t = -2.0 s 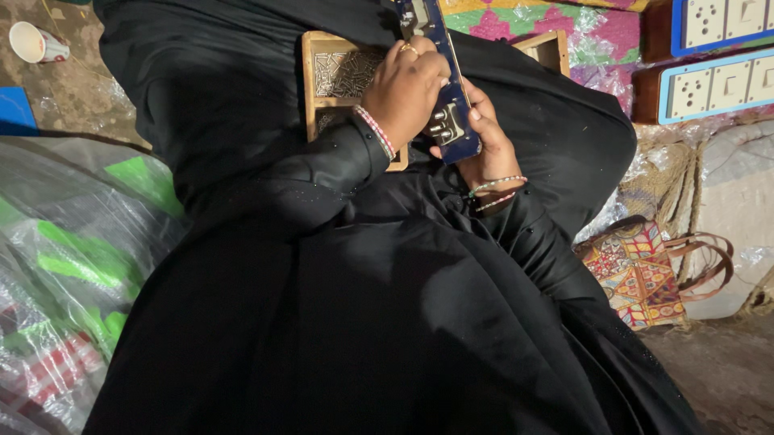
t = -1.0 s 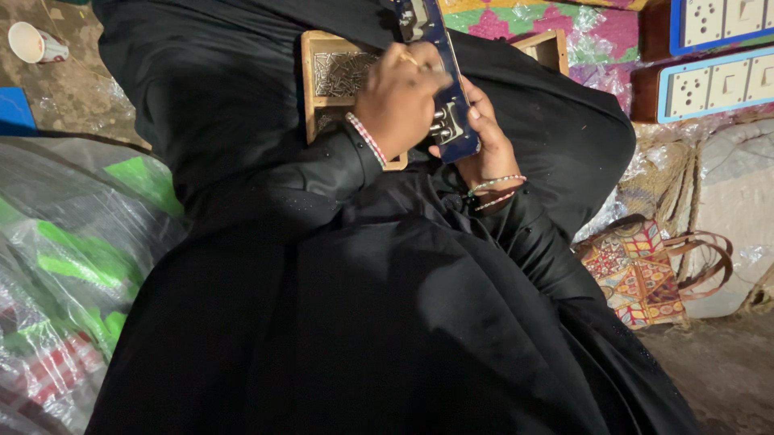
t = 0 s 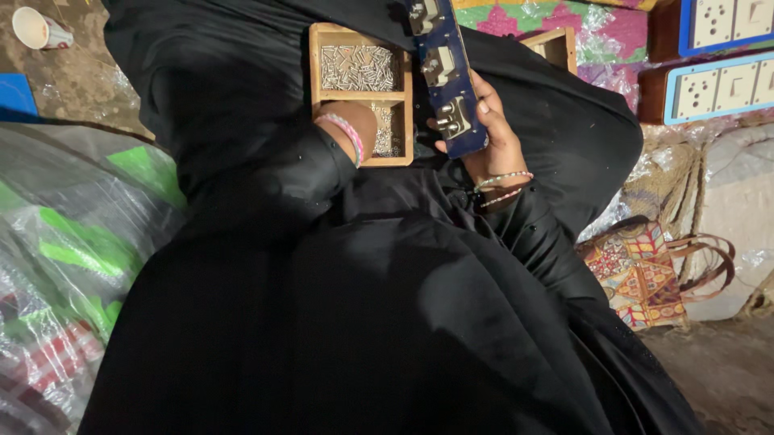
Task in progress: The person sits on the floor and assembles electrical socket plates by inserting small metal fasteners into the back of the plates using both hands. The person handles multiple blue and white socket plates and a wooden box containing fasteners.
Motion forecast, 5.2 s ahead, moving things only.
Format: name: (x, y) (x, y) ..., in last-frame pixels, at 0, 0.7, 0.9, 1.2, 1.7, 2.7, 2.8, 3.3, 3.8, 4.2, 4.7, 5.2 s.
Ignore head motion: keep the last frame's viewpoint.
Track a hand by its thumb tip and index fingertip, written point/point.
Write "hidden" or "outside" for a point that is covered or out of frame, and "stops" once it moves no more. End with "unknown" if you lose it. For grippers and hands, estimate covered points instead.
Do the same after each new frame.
left hand: (359, 134)/(355, 130) (362, 125)/(357, 125) (418, 82)/(411, 83) (444, 66)/(443, 70) (449, 70)/(445, 68) (437, 85)/(451, 78) (440, 88)/(453, 87) (436, 87)/(454, 84) (368, 122)/(367, 118) (367, 130)/(365, 128) (394, 130)/(399, 130) (409, 108)/(397, 106)
right hand: (482, 101)/(465, 68) (482, 99)/(465, 66) (481, 98)/(465, 67) (481, 98)/(463, 67) (478, 99)/(461, 69) (480, 100)/(463, 72) (480, 100)/(463, 71) (479, 102)/(462, 74) (480, 104)/(464, 70) (476, 116)/(462, 72) stops

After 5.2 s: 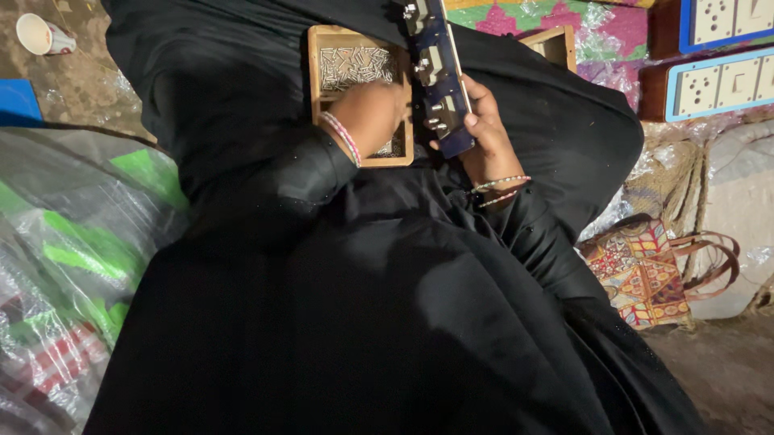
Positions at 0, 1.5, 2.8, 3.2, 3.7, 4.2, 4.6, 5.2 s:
left hand: (406, 109)/(394, 108) (446, 88)/(444, 89) (446, 82)/(444, 81) (454, 91)/(445, 93) (452, 92)/(450, 89) (437, 95)/(452, 96) (441, 108)/(457, 103) (438, 94)/(451, 81)

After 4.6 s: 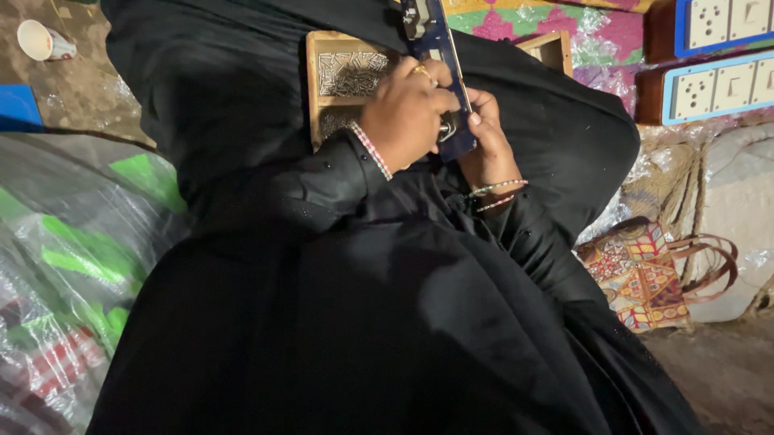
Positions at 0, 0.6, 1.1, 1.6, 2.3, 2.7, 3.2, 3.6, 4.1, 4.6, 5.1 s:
blue and white socket plate: (437, 70) (437, 67) (435, 68) (430, 56) (439, 46) stops
left hand: (437, 112)/(452, 107) (434, 99)/(446, 85) (382, 100)/(381, 97) (384, 127)/(390, 126) (386, 130)/(386, 123) (439, 97)/(436, 96) (450, 90)/(452, 89) (453, 88)/(454, 87) (453, 87)/(452, 87) (459, 97)/(453, 94) (456, 99)/(450, 99)
right hand: (476, 112)/(461, 89) (474, 113)/(461, 90) (478, 111)/(460, 83) (484, 105)/(463, 72) (464, 113)/(475, 90) (460, 111)/(481, 93) (456, 118)/(479, 100) (453, 118)/(475, 99) (453, 121)/(475, 102) stops

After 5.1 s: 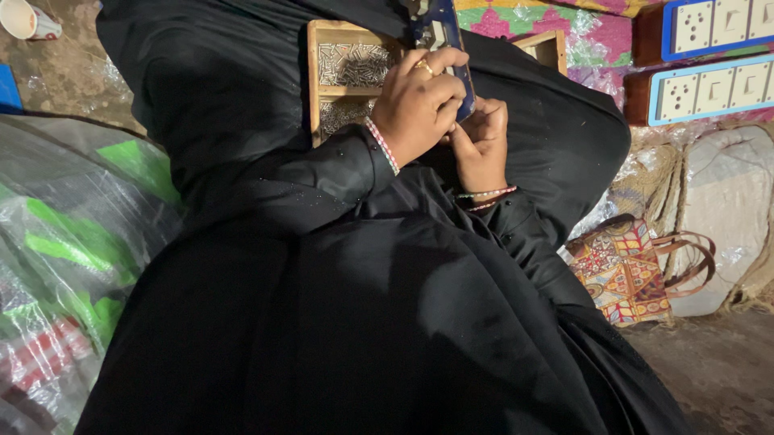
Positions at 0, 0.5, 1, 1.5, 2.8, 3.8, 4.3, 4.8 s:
blue and white socket plate: (439, 45) (439, 45) (437, 44) (437, 42) (426, 43) (432, 43) (417, 52) (410, 46)
left hand: (457, 99)/(452, 98) (449, 106)/(452, 107) (448, 115)/(451, 107) (450, 120)/(459, 94) (367, 132)/(363, 129) (419, 104)/(403, 108) (411, 118)/(402, 120) (384, 122)/(386, 127)
right hand: (450, 122)/(471, 105) (450, 121)/(470, 103) (450, 122)/(470, 103) (450, 122)/(470, 103) (450, 124)/(479, 86) (453, 122)/(484, 87) (437, 144)/(443, 125) (435, 126)/(430, 108)

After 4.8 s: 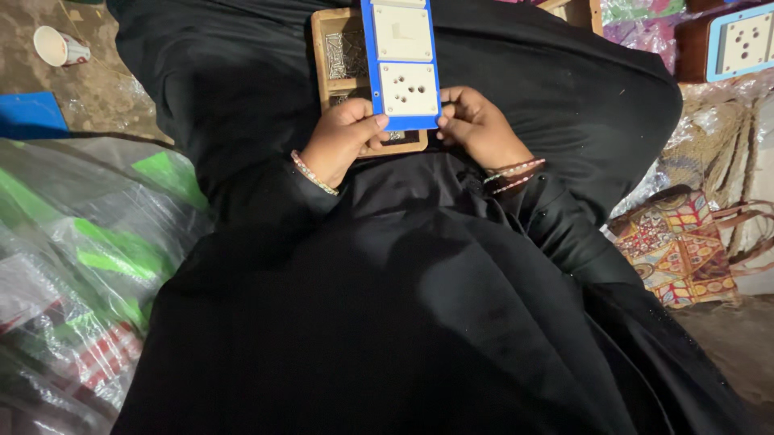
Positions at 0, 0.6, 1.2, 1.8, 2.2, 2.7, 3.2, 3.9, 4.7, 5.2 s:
blue and white socket plate: (402, 39) (346, 33) (332, 29) (329, 40) (331, 47) (329, 51) (325, 47) (332, 23) (350, 18) outside
left hand: (383, 120)/(387, 124) (318, 108)/(322, 117) (315, 110)/(321, 116) (314, 116)/(320, 118) (319, 121)/(323, 125) (317, 120)/(322, 127) (314, 118)/(320, 127) (343, 91)/(346, 99) (402, 67)/(399, 68) (418, 25)/(410, 23)
right hand: (437, 118)/(431, 99) (439, 114)/(436, 90) (438, 26)/(441, 19) (437, 34)/(440, 29) (406, 90)/(398, 85) (378, 111)/(377, 105) (371, 129)/(365, 112) (387, 115)/(378, 66) (423, 89)/(397, 49) (418, 79)/(406, 71)

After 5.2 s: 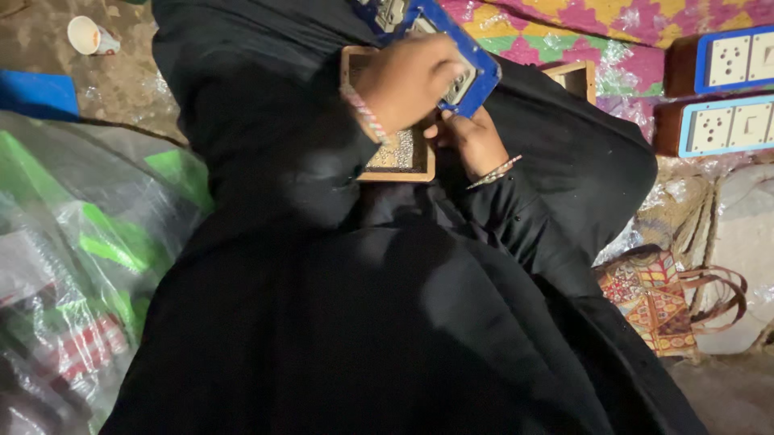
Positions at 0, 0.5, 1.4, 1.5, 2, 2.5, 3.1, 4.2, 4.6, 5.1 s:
left hand: (463, 63)/(454, 60) (398, 141)/(397, 142) (423, 138)/(421, 141) (420, 142)/(422, 143) (417, 91)/(411, 92) (434, 83)/(435, 76) (432, 92)/(433, 84) (423, 72)/(426, 64) (432, 81)/(425, 71) (432, 84)/(423, 71)

